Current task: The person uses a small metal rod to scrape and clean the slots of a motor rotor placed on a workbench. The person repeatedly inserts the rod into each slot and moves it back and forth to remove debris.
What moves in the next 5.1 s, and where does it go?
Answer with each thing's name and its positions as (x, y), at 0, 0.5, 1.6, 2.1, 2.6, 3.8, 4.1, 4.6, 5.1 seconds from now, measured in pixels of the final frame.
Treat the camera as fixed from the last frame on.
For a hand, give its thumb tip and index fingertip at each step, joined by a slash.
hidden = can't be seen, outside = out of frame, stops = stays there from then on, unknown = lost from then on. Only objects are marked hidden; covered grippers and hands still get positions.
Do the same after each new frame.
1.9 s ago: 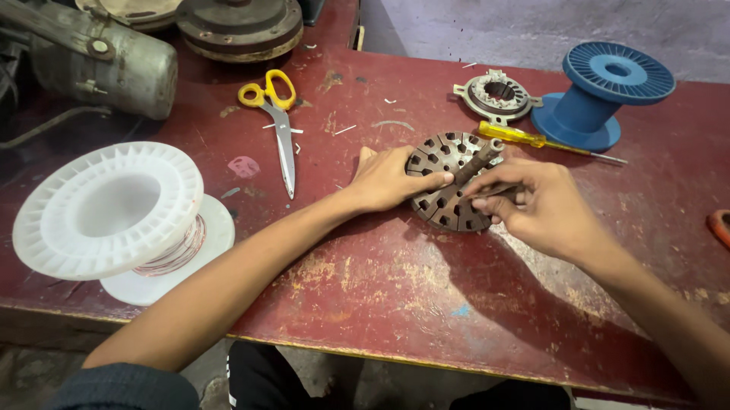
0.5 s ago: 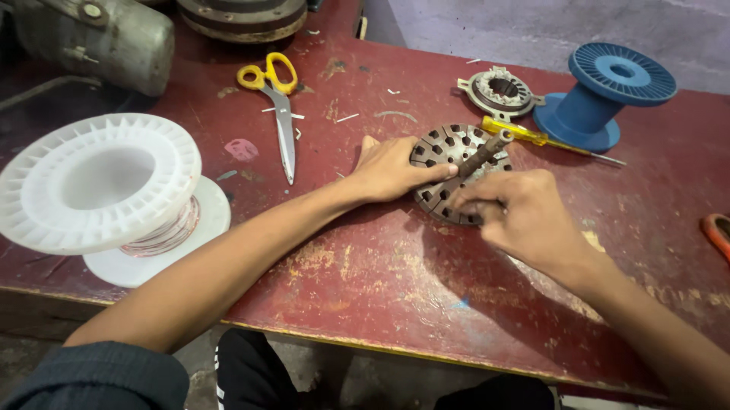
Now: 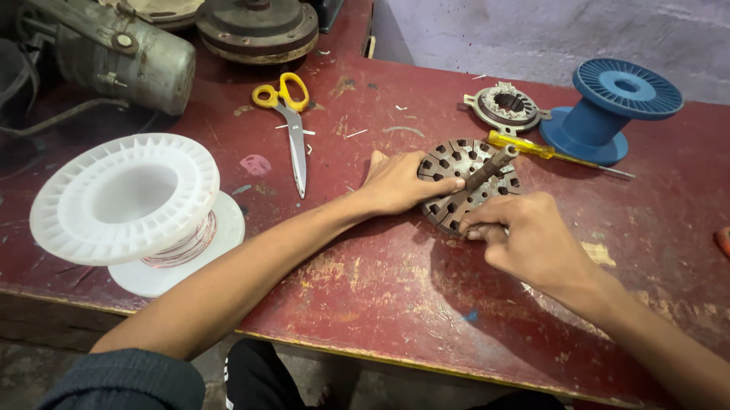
small dark metal rod: (485, 228) (488, 216) (484, 225) (478, 223) (481, 215) (491, 207) (499, 201) (493, 215) (491, 211)
right hand: (493, 230)/(462, 218) (493, 221)/(465, 210) (494, 232)/(461, 220) (488, 224)/(459, 214) (486, 222)/(456, 211) (478, 213)/(471, 198) (483, 205)/(479, 190) (472, 222)/(465, 210) (489, 214)/(471, 205)

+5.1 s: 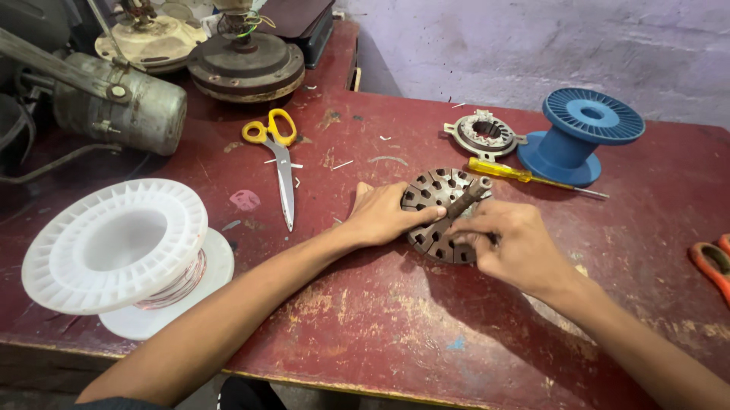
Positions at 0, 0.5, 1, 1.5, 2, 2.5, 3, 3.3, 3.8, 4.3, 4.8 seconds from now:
small dark metal rod: (470, 236) (462, 252) (463, 245) (470, 235) (464, 246) (470, 235) (468, 238) (470, 235) (464, 247) (467, 243) (471, 234)
right hand: (468, 238)/(450, 230) (474, 252)/(442, 240) (473, 247)/(446, 237) (478, 239)/(453, 225) (475, 247)/(446, 236) (478, 239)/(453, 228) (478, 245)/(452, 232) (477, 241)/(454, 232) (478, 251)/(449, 242) (473, 247)/(447, 236) (478, 237)/(456, 226)

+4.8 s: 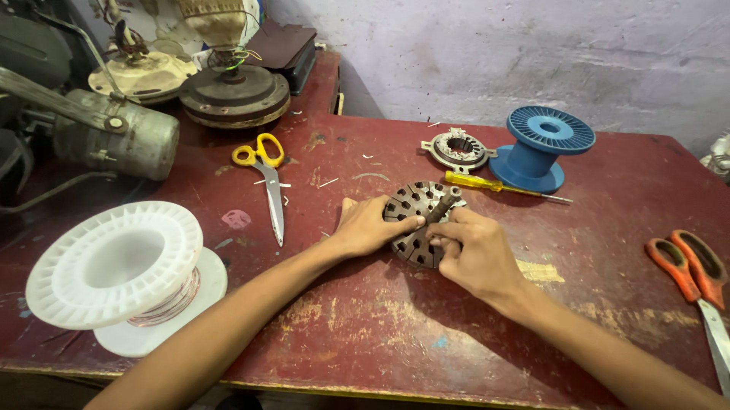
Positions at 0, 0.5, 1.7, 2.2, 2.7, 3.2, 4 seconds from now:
small dark metal rod: (444, 239) (434, 252) (435, 248) (437, 252) (499, 199) (489, 199) (459, 231)
left hand: (420, 223)/(403, 219) (420, 224)/(399, 217) (419, 225)/(401, 221) (419, 223)/(399, 216) (400, 194)/(376, 229) (399, 209)/(394, 216) (420, 200)/(391, 209)
right hand: (450, 241)/(430, 232) (444, 250)/(421, 239) (450, 251)/(421, 243) (451, 257)/(417, 246) (493, 205)/(481, 196) (479, 205)/(474, 201) (449, 235)/(448, 227)

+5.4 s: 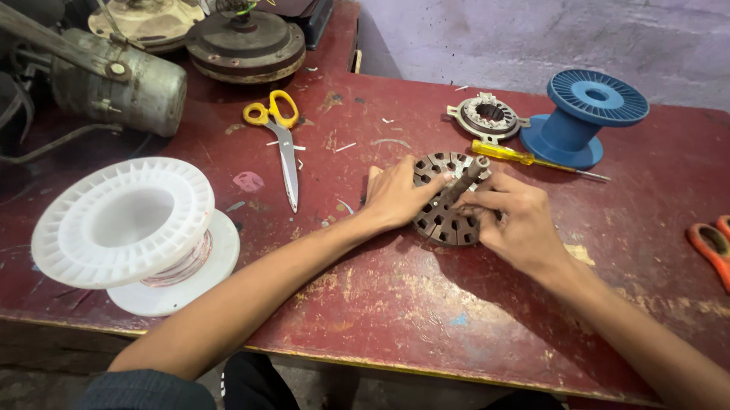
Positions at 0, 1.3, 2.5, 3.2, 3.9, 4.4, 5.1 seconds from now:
small dark metal rod: (474, 208) (464, 225) (467, 227) (464, 229) (465, 228) (472, 209) (465, 216)
right hand: (479, 210)/(461, 197) (468, 223)/(447, 216) (471, 226)/(449, 219) (473, 233)/(449, 219) (470, 229)/(446, 215) (477, 214)/(458, 199) (471, 221)/(452, 206)

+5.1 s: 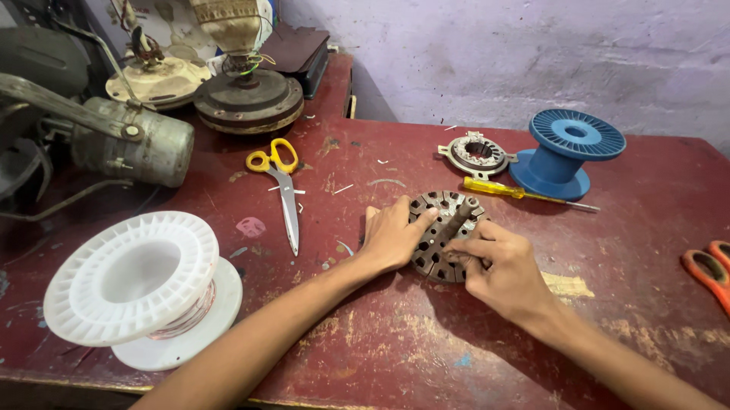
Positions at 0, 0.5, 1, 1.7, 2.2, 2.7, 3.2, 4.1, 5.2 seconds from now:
small dark metal rod: (462, 255) (466, 249) (469, 266) (467, 271) (473, 269) (465, 268) (461, 266) (472, 274) (473, 275)
right hand: (468, 260)/(449, 245) (467, 250)/(449, 239) (474, 274)/(448, 264) (475, 275)/(446, 264) (483, 273)/(453, 260) (473, 270)/(443, 257) (475, 272)/(444, 258) (483, 279)/(453, 268) (474, 279)/(450, 274)

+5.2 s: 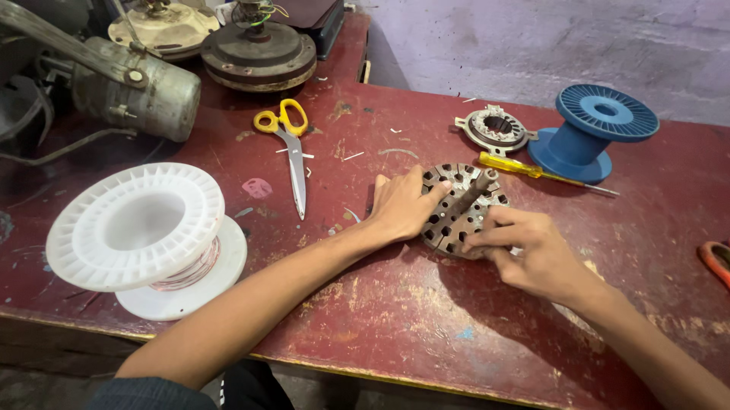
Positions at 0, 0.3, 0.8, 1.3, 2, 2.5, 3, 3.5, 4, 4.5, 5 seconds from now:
small dark metal rod: (485, 248) (487, 251) (487, 239) (487, 246) (470, 244) (465, 246) (474, 231) (466, 244) (471, 235) (475, 229) (484, 242)
right hand: (486, 253)/(462, 246) (494, 254)/(462, 246) (500, 247)/(473, 232) (493, 252)/(465, 237) (473, 248)/(448, 232) (473, 250)/(445, 239) (486, 240)/(459, 227) (476, 246)/(456, 230) (482, 235)/(453, 231) (490, 231)/(461, 220) (484, 247)/(458, 236)

